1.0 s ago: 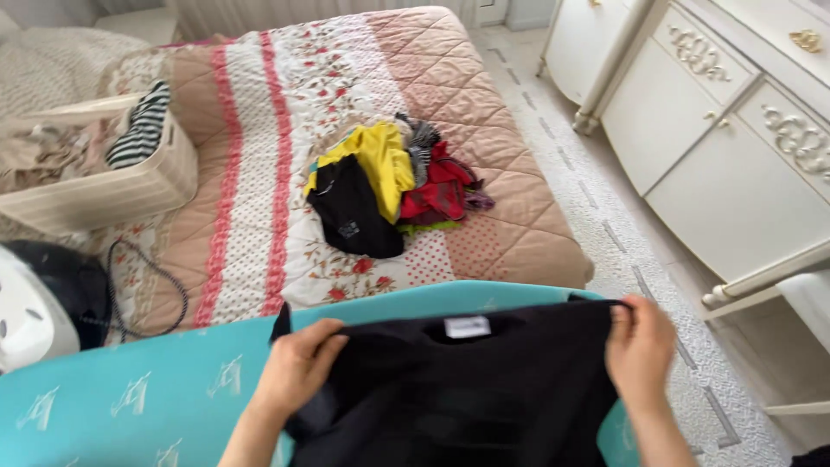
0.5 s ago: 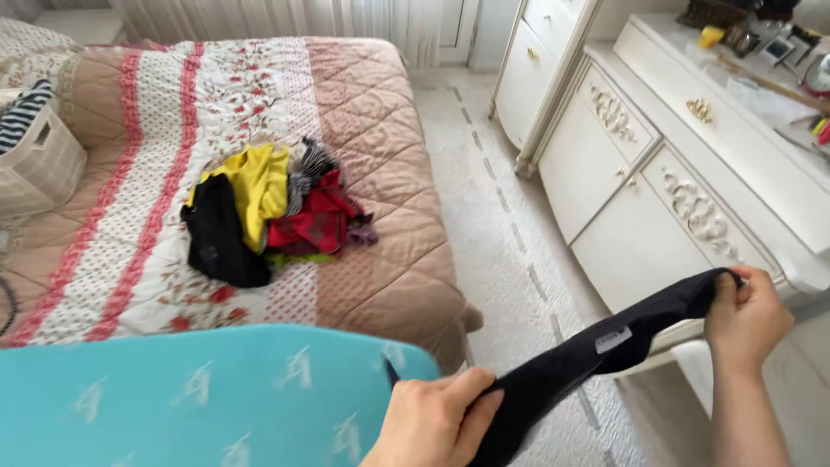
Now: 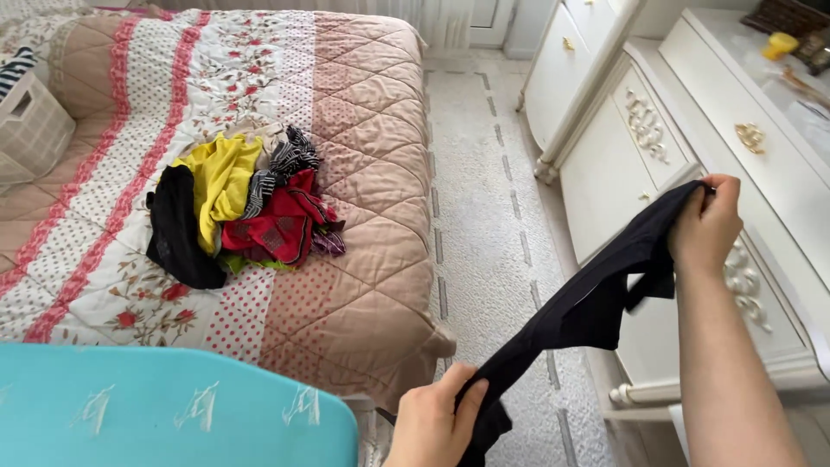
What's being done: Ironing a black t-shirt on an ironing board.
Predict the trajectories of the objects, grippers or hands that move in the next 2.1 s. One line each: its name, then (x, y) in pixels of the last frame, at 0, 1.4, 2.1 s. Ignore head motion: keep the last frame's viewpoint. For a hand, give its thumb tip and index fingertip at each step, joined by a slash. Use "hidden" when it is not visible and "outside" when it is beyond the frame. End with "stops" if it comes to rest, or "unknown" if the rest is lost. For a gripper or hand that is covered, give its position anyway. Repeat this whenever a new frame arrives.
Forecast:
black t-shirt: (584, 305) (358, 201) (306, 240)
left hand: (478, 391)/(477, 379) (356, 330)/(329, 319) outside
right hand: (702, 194)/(702, 186) (414, 261)/(388, 247) (317, 421)/(264, 392)

